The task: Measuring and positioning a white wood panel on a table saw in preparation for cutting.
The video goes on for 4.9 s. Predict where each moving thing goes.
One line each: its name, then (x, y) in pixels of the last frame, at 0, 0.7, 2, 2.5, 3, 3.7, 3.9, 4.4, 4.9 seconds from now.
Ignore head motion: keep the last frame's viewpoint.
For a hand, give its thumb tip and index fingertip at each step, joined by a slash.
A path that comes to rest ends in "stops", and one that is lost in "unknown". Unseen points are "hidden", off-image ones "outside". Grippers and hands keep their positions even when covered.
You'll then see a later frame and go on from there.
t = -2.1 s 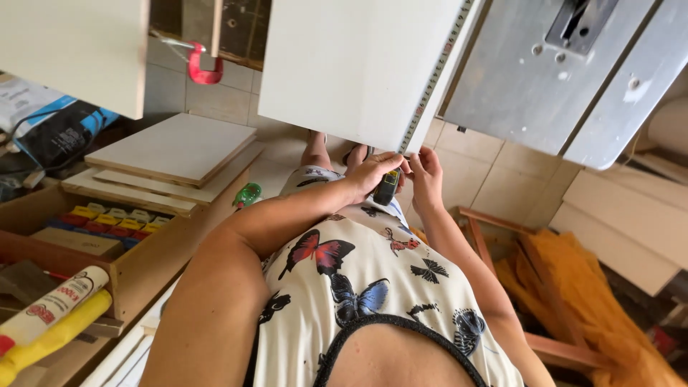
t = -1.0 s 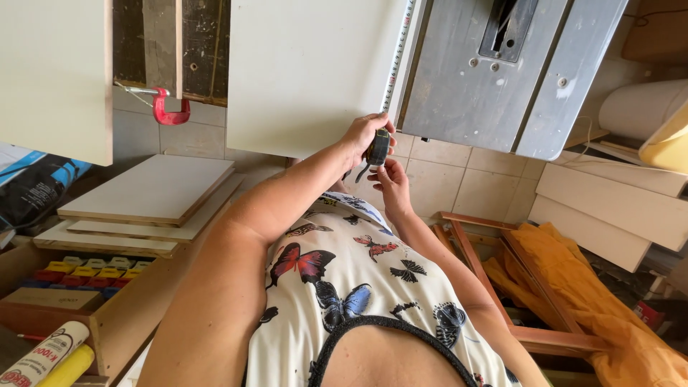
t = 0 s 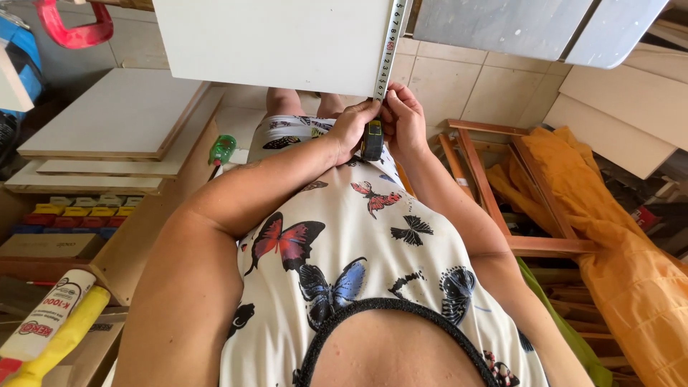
black and yellow tape measure: (372, 140) (376, 138) (377, 137) (379, 138) (379, 135) (324, 130) (234, 122) (197, 127) (197, 117)
left hand: (383, 99)/(391, 111) (390, 99)/(395, 107) (390, 96)/(397, 102) (393, 97)/(401, 104) (392, 96)/(399, 101) (334, 88)/(343, 115) (236, 78)/(253, 102) (190, 83)/(205, 103) (189, 74)/(207, 95)
right hand: (391, 91)/(384, 83) (392, 92)/(386, 84) (390, 92)/(385, 82) (391, 92)/(386, 82) (396, 88)/(391, 80) (377, 97)/(389, 78) (324, 106)/(323, 67) (311, 86)/(272, 28) (312, 87)/(271, 29)

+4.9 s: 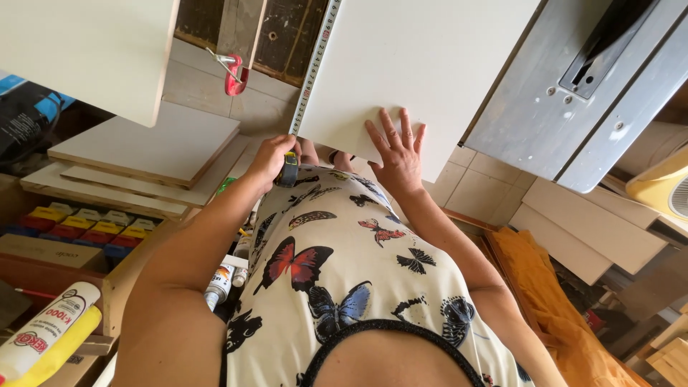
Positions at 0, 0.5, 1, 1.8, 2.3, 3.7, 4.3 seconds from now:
black and yellow tape measure: (288, 169) (287, 171) (289, 172) (303, 174) stops

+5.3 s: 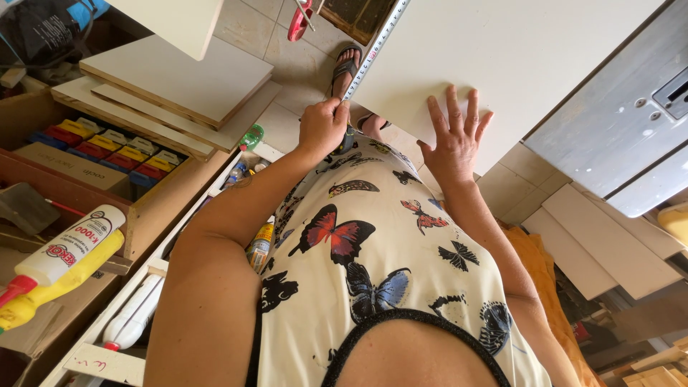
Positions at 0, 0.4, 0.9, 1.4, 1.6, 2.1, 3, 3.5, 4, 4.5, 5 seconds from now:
black and yellow tape measure: (346, 139) (347, 138) (347, 139) (347, 140) (346, 141) (352, 146) (323, 239) (286, 248) (322, 217) (330, 235) (405, 222)
left hand: (347, 103)/(346, 120) (347, 103)/(347, 119) (348, 103)/(347, 120) (348, 105)/(347, 120) (347, 105)/(347, 120) (358, 113)/(359, 128) (336, 189)/(338, 196) (300, 228)/(303, 241) (337, 194)/(336, 206) (340, 209)/(338, 221) (423, 201)/(419, 214)

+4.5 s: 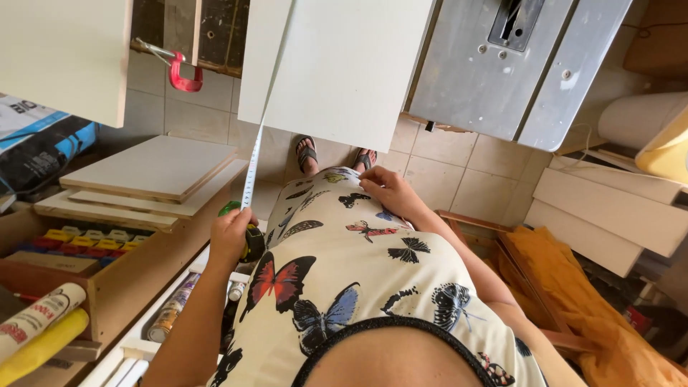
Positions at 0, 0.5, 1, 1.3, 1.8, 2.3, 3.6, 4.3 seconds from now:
black and yellow tape measure: (252, 243) (316, 208) (359, 184) (368, 187) (372, 193) (370, 193) outside outside
white wood panel: (331, 65) (331, 65) (331, 65) (331, 65) (331, 65) (331, 65) (331, 65) (347, 27)
left hand: (253, 213)/(258, 228) (324, 183)/(329, 199) (368, 156)/(373, 171) (376, 158)/(382, 171) (377, 162)/(379, 174) (374, 164)/(378, 176) outside (269, 77)/(243, 72)
right hand: (363, 183)/(361, 179) (378, 161)/(375, 167) (388, 155)/(381, 157) (388, 153)/(381, 156) (385, 160)/(382, 162) (384, 161)/(381, 163) (382, 136)/(374, 139) (399, 108)/(391, 125)

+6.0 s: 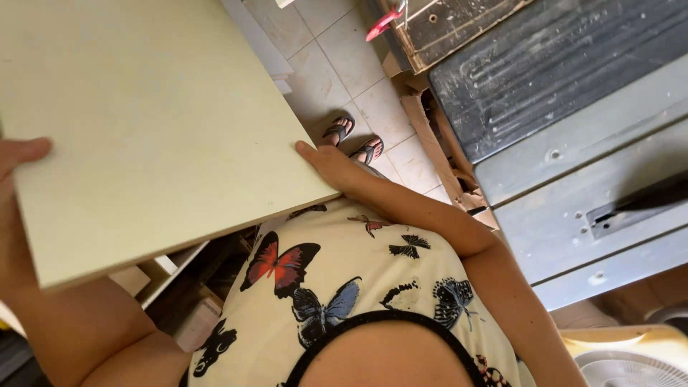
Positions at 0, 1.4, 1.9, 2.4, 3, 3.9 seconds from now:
white wood panel: (145, 113) (296, 115) (293, 120) (289, 125) (139, 120) (139, 120)
right hand: (297, 141)/(301, 174) (324, 146)/(323, 165) (317, 146)/(315, 167) (291, 169)/(305, 168) (287, 150)/(294, 157) (178, 68)/(182, 75)

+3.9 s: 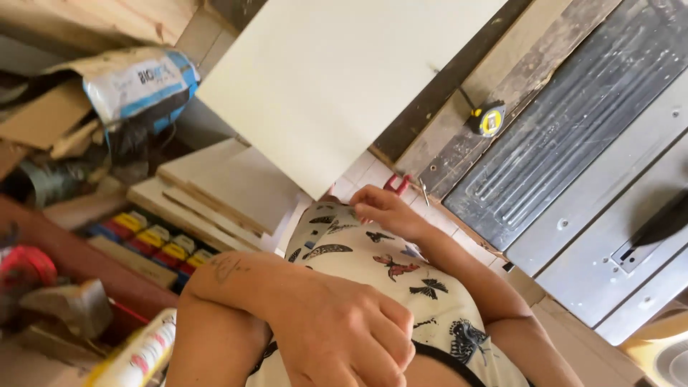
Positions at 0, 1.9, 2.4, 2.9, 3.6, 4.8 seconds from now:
white wood panel: (339, 70) (321, 40) (306, 25) outside (574, 334) (494, 296)
left hand: outside/(350, 385) (296, 155)/(302, 152) (242, 143)/(274, 149) (160, 132)/(183, 138) (392, 234)/(384, 200) unknown

